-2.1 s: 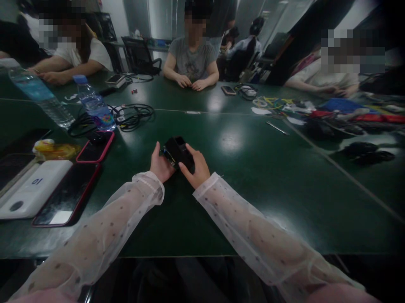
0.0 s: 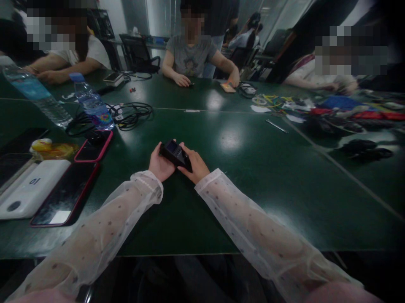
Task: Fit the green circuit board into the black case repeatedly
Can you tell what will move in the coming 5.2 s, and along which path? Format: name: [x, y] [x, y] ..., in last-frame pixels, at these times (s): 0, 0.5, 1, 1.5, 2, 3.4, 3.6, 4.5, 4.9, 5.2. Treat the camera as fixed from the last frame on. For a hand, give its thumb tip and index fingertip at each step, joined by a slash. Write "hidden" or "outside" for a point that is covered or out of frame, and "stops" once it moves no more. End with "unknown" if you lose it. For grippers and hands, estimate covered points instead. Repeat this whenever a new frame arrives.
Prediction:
black plastic case: [177, 156] [177, 155] [179, 154] [179, 153] [180, 152] [182, 151] [184, 150] stops
left hand: [164, 142]/[177, 138] [164, 143]/[176, 138] [166, 143]/[178, 139] [166, 143]/[175, 142] [166, 141]/[178, 141] [166, 142]/[178, 142] [166, 141]/[178, 142] [172, 145]/[184, 148] stops
right hand: [179, 167]/[181, 145] [180, 167]/[180, 145] [184, 164]/[183, 145] [185, 162]/[183, 144] [187, 160]/[185, 143] [189, 159]/[188, 140] [189, 159]/[189, 140] [189, 161]/[189, 141] stops

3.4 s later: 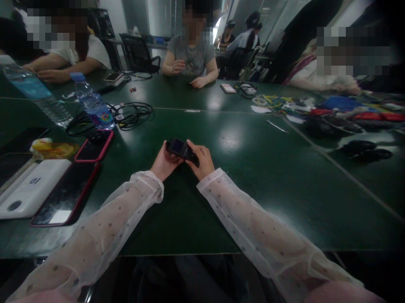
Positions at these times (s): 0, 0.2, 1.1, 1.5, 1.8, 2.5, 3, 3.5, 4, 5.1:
left hand: [166, 142]/[178, 142] [166, 141]/[179, 142] [172, 145]/[185, 148] stops
right hand: [189, 159]/[189, 140] [190, 159]/[189, 140] [189, 161]/[189, 141] [189, 161]/[188, 142] [189, 162]/[188, 143] [188, 163]/[190, 147] [189, 163]/[190, 148] [189, 164]/[190, 149] [190, 164]/[191, 148] [187, 161]/[180, 154]

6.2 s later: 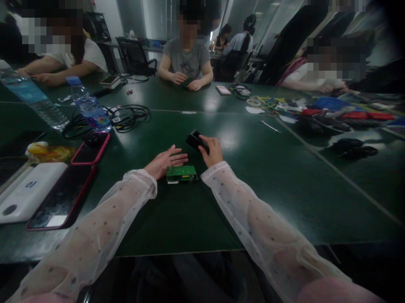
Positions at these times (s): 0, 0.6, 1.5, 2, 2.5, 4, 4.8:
green circuit board with small screen: [182, 174] [182, 185] [182, 171] [179, 166] [181, 158] [172, 154] [169, 159]
black plastic case: [198, 143] [195, 147] [195, 146] [197, 148] [197, 148] [194, 145] [174, 151]
left hand: [176, 146]/[182, 149] [180, 194]/[192, 177] [177, 159]/[179, 161] [174, 156]/[174, 158] [168, 149]/[172, 153] [156, 144]/[172, 144] [156, 144]/[168, 147]
right hand: [201, 146]/[200, 136] [197, 150]/[195, 141] [198, 150]/[195, 141] [188, 158]/[187, 146] [180, 166]/[181, 152] [195, 151]/[197, 138] [177, 161]/[177, 146]

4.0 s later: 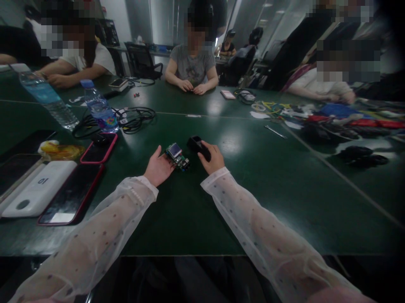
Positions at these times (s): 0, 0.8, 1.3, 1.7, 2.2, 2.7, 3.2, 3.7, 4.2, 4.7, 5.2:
green circuit board with small screen: [177, 157] [174, 161] hidden hidden hidden hidden hidden [183, 165] hidden hidden hidden
black plastic case: [199, 148] [181, 154] [178, 158] [178, 158] [179, 158] [179, 158] [182, 160] [184, 159] stops
left hand: [162, 146]/[177, 147] [162, 146]/[174, 149] [160, 144]/[175, 148] [161, 143]/[176, 149] [166, 144]/[177, 148] [171, 148]/[179, 149] [177, 152]/[181, 151] [178, 152]/[182, 154] [177, 152]/[179, 156] [175, 151]/[178, 155] [170, 151]/[177, 154]
right hand: [200, 154]/[202, 142] [183, 163]/[183, 148] [181, 169]/[180, 149] [178, 171]/[178, 150] [177, 171]/[183, 150] [176, 174]/[183, 155] [185, 163]/[188, 154] [188, 162]/[192, 154] [187, 164]/[188, 157] [187, 165]/[188, 154] [185, 169]/[186, 153]

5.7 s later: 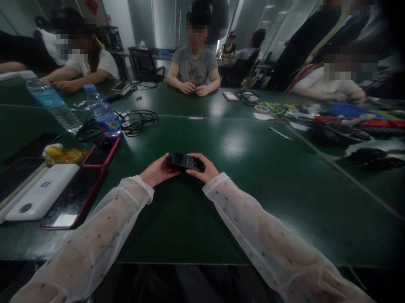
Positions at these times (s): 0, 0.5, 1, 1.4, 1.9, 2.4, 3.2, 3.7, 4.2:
black plastic case: [188, 163] [208, 145] [202, 154] [202, 154] [203, 149] [193, 158] [186, 164] [186, 164] [191, 159]
right hand: [188, 172]/[188, 156] [207, 151]/[213, 141] [201, 158]/[205, 147] [202, 159]/[206, 147] [203, 156]/[208, 145] [192, 167]/[194, 151] [187, 174]/[186, 156] [187, 174]/[187, 157] [192, 169]/[193, 153]

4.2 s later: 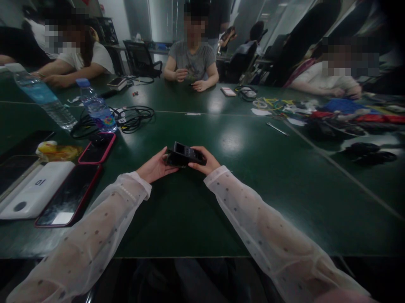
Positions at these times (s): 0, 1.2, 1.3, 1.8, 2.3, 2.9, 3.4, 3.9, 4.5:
black plastic case: [189, 155] [200, 148] stops
left hand: [169, 148]/[177, 154] [169, 152]/[176, 153] [169, 152]/[176, 153] [172, 156]/[178, 154] [172, 157]/[177, 154] [172, 157]/[177, 154] [169, 155]/[176, 154] [169, 154]/[175, 153] [166, 150]/[175, 152]
right hand: [189, 165]/[191, 149] [201, 155]/[205, 142] stops

